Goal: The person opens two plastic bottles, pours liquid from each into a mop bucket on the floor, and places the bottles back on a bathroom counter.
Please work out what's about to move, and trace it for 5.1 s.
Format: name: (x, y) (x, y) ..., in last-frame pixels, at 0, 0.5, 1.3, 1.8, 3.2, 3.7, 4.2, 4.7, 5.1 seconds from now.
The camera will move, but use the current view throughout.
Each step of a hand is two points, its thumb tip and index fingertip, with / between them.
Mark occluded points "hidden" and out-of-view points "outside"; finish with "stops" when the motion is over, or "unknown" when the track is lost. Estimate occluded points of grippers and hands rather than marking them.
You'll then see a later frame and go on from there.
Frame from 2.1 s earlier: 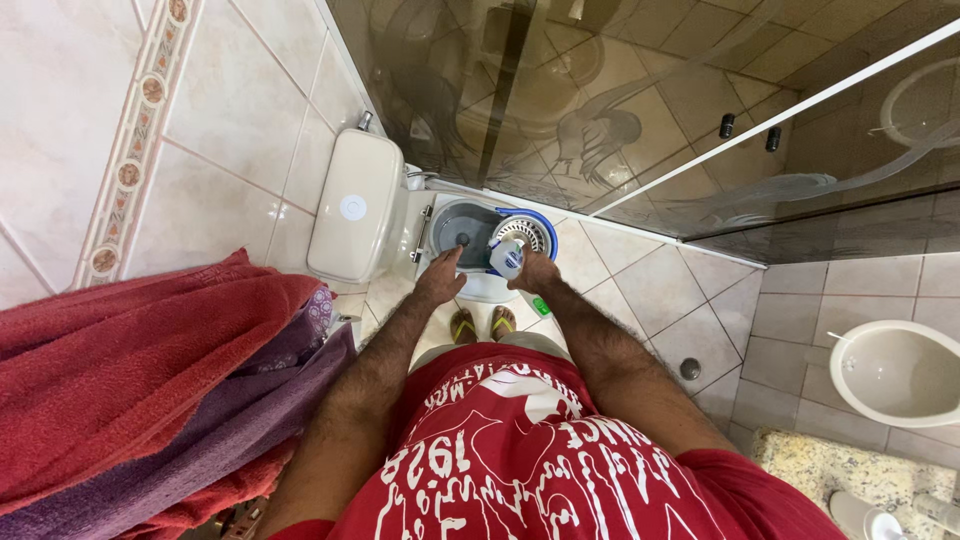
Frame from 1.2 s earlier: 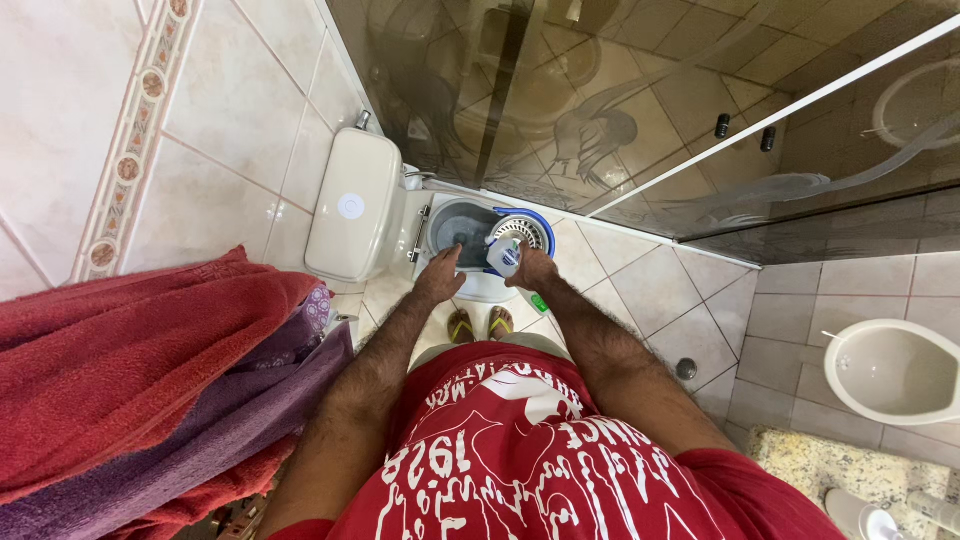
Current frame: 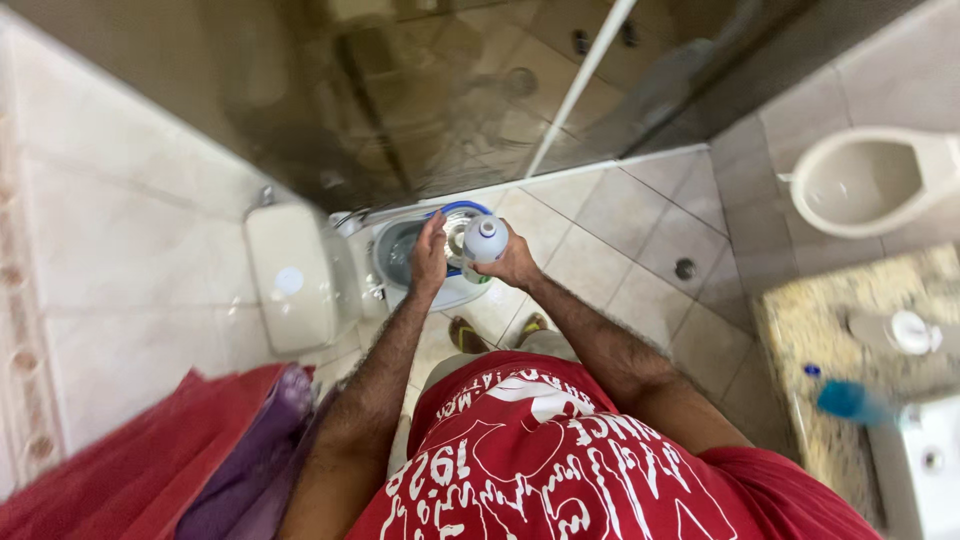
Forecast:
translucent white plastic bottle: (483, 241) (686, 282) (877, 341) (907, 340) (898, 339) (899, 338) (898, 338) (905, 339) (895, 352)
small blue bottle cap: (811, 369) (811, 369) hidden hidden (923, 341) (925, 341) (897, 336) (928, 343) (911, 353)
left hand: (441, 233)/(439, 214) (668, 248)/(670, 233) (882, 313)/(874, 302) (931, 359)/outside (922, 366)/outside (931, 364)/outside (925, 370)/outside (934, 374)/outside (904, 373)/outside
right hand: (472, 267)/(483, 225) (675, 292)/(711, 272) (878, 331)/(921, 341) (813, 370)/(849, 360) (928, 341)/(945, 341) (942, 352)/(945, 348) (899, 346)/(927, 338) (933, 348)/(952, 351) (931, 413)/outside

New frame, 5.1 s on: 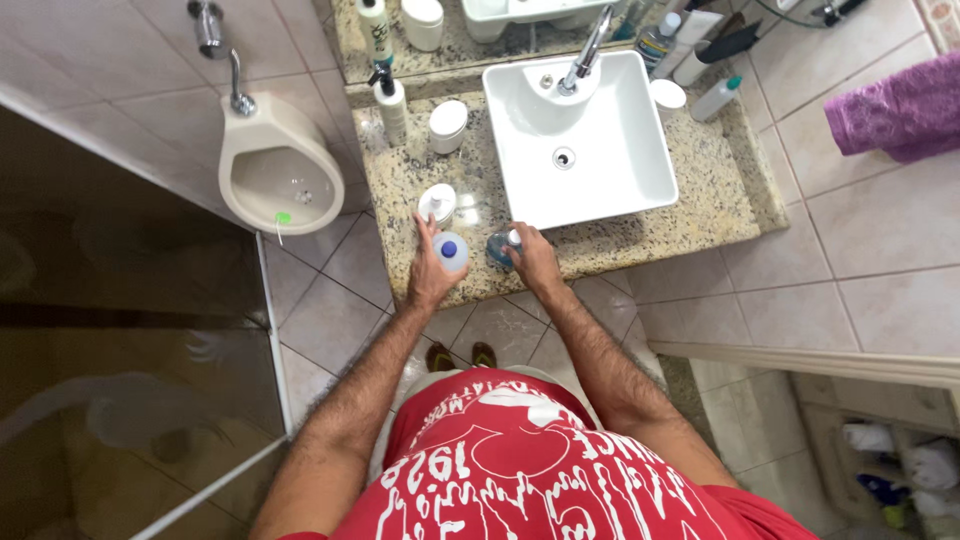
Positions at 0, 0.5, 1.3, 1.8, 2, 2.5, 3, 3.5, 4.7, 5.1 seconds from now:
translucent white plastic bottle: (450, 252) (564, 272) (709, 149) (693, 130) (701, 129) (700, 114) stops
small blue bottle cap: (449, 249) (573, 265) (722, 137) (705, 116) (713, 114) (720, 97) stops
white-capped bottle of blue liquid: (502, 249) (592, 282) (729, 156) (701, 144) (711, 135) stops
left hand: (468, 263)/(412, 213) (590, 284)/(562, 211) (756, 146)/(734, 83) (733, 129)/(713, 65) (741, 130)/(724, 63) (646, 207)/(617, 180) (479, 459)/(442, 475) outside outside outside
right hand: (505, 249)/(514, 225) (602, 268)/(618, 254) (758, 140)/(774, 120) (733, 122)/(747, 100) (746, 124)/(767, 84) (657, 197)/(649, 182) (472, 425)/(462, 421) outside outside (319, 511)/(297, 493)

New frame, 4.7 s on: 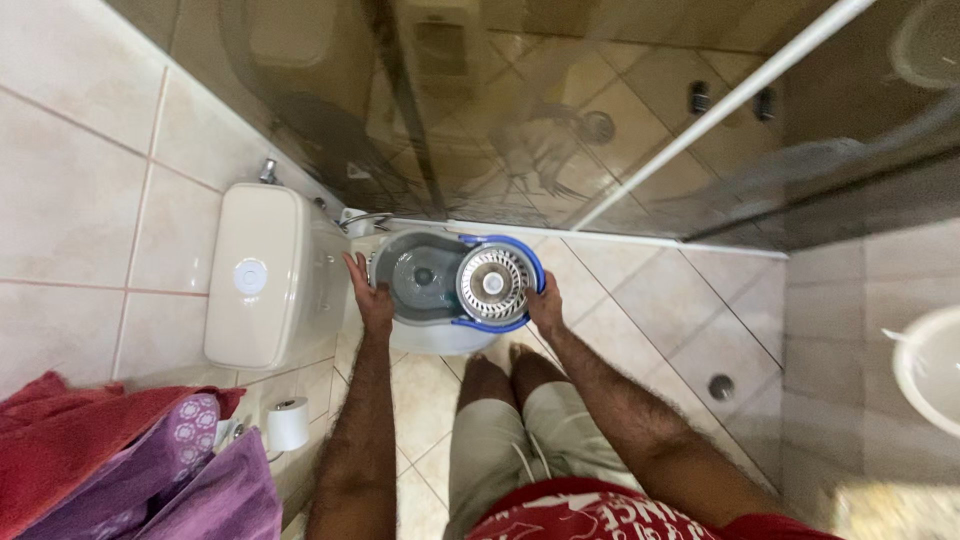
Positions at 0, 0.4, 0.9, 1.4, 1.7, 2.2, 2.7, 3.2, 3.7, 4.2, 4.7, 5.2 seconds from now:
gray spin mop bucket with blue handle: (456, 280) (594, 314) outside outside outside outside outside outside outside outside outside outside
left hand: (385, 279)/(348, 255) (514, 301)/(457, 238) (837, 486)/(813, 387) outside outside outside (838, 516)/(853, 529) (834, 519)/(833, 523) (856, 528)/(841, 539) (848, 523)/(844, 526) (856, 507)/(850, 500) (908, 528)/(894, 522)
right hand: (527, 286)/(533, 267) (697, 346)/(726, 327) outside outside outside outside outside outside outside outside outside outside

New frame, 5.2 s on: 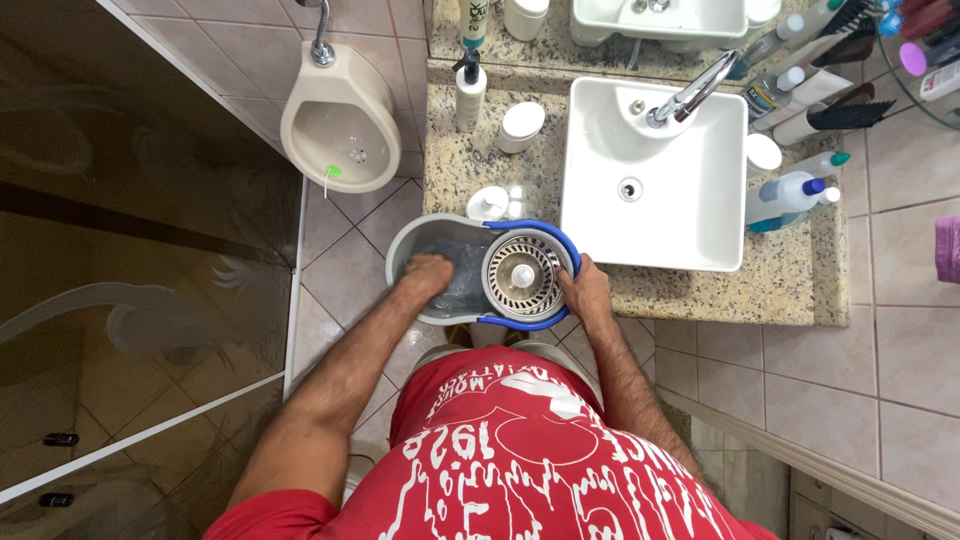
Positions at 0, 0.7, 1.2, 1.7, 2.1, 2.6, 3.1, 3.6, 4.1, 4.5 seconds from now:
gray spin mop bucket with blue handle: (483, 272) (484, 274) (496, 278) (510, 283) (474, 291) (475, 281) (489, 278) (491, 276) (488, 323) (456, 454)
left hand: (440, 282)/(443, 278) (435, 284)/(436, 279) (413, 276)/(437, 275) (426, 273)/(448, 275) (390, 280)/(413, 281) (393, 271)/(418, 260) (406, 271)/(432, 254) (403, 268)/(430, 254) (394, 333)/(417, 316) (412, 513)/(420, 490)
right hand: (560, 272)/(576, 263) (566, 274)/(579, 266) (578, 285)/(584, 276) (593, 288)/(601, 280) (561, 298)/(567, 284) (560, 294)/(569, 284) (565, 285)/(578, 277) (569, 271)/(571, 269) (504, 318)/(493, 322) (475, 478)/(460, 468)

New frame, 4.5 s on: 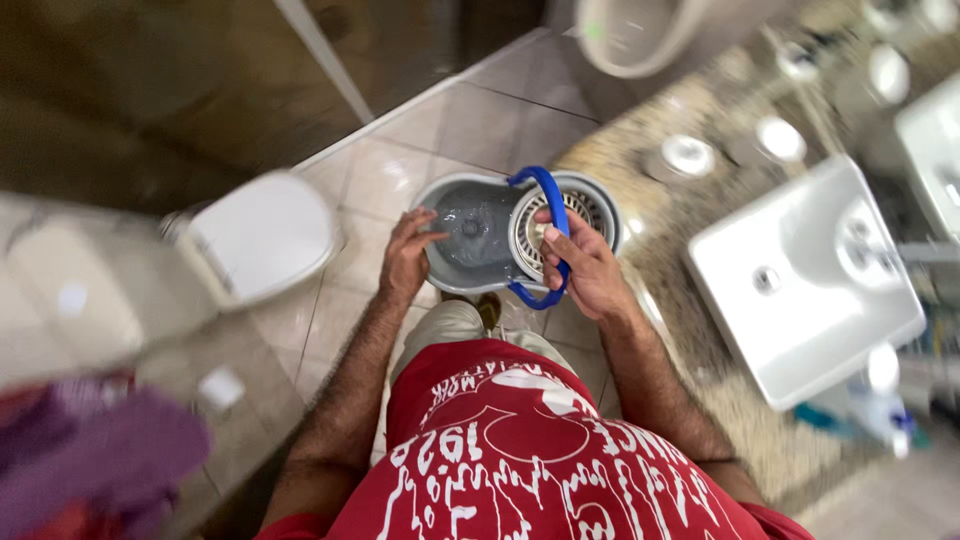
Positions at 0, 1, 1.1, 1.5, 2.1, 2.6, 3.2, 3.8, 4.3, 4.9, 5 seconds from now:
gray spin mop bucket with blue handle: (514, 233) (335, 363) (340, 356) (368, 320) (376, 316) stops
left hand: (419, 244)/(444, 236) (281, 406)/(273, 392) (288, 396)/(279, 379) (334, 347)/(326, 331) (349, 339)/(335, 325) (357, 355)/(357, 352) (318, 370)/(312, 364) (363, 326)/(354, 282) (534, 504)/(570, 478) outside outside
right hand: (550, 233)/(537, 223) (358, 338)/(361, 326) (360, 333)/(361, 321) (378, 306)/(378, 301) (394, 297)/(396, 286) (408, 334)/(407, 326) (382, 345)/(379, 332) (440, 355)/(460, 330) outside outside outside

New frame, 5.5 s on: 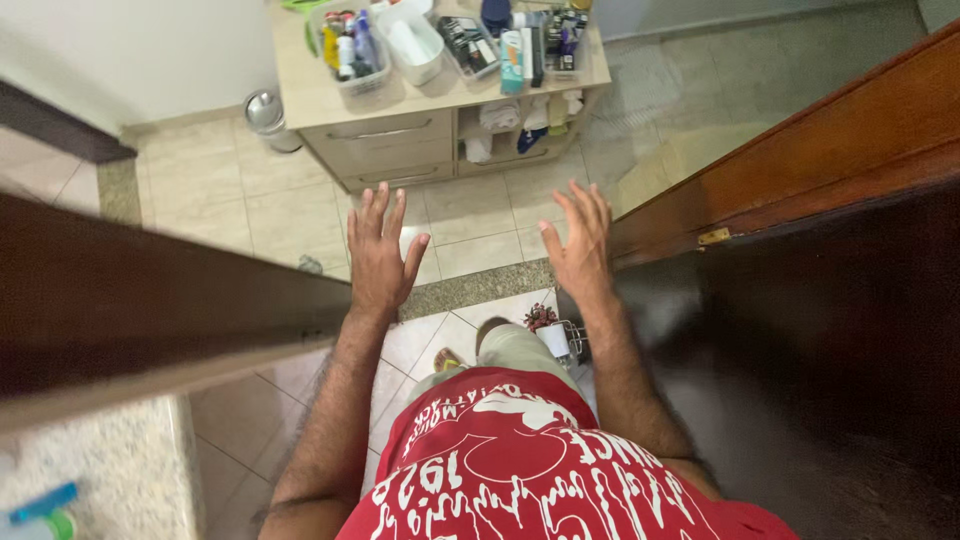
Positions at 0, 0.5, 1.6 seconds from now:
left hand: (429, 237)/(401, 192) (480, 115)/(457, 58) (254, 89)/(188, 98)
right hand: (540, 223)/(558, 192) (550, 125)/(565, 92) (248, 26)/(209, 3)

